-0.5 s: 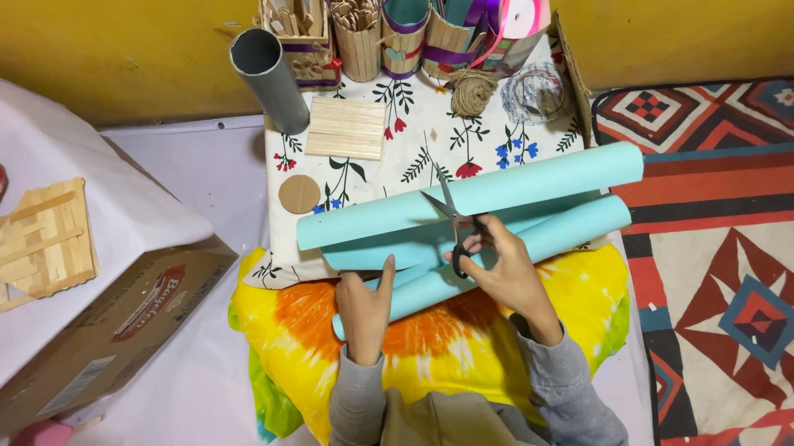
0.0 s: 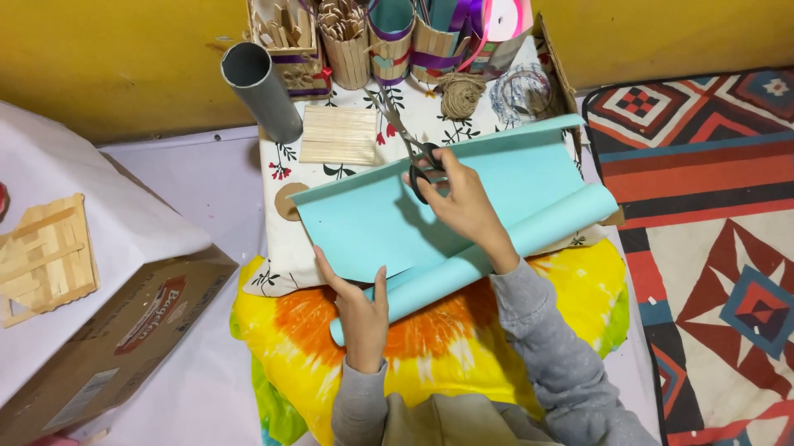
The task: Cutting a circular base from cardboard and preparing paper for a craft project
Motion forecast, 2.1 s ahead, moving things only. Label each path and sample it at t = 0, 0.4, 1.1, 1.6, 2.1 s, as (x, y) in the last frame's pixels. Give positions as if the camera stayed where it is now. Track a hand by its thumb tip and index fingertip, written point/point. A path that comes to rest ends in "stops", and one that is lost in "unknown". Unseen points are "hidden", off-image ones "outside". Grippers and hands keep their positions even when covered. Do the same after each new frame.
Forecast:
black-handled scissors: (414, 157) (416, 163) (413, 165) (408, 178) (412, 188)
left hand: (381, 267)/(309, 245) (376, 265)/(344, 236) (427, 288)/(390, 258) (427, 303)/(434, 299) (392, 308)/(387, 291)
right hand: (415, 185)/(422, 168) (418, 192)/(427, 182) (422, 194)/(434, 173) (416, 207)/(428, 183) (421, 214)/(433, 189)

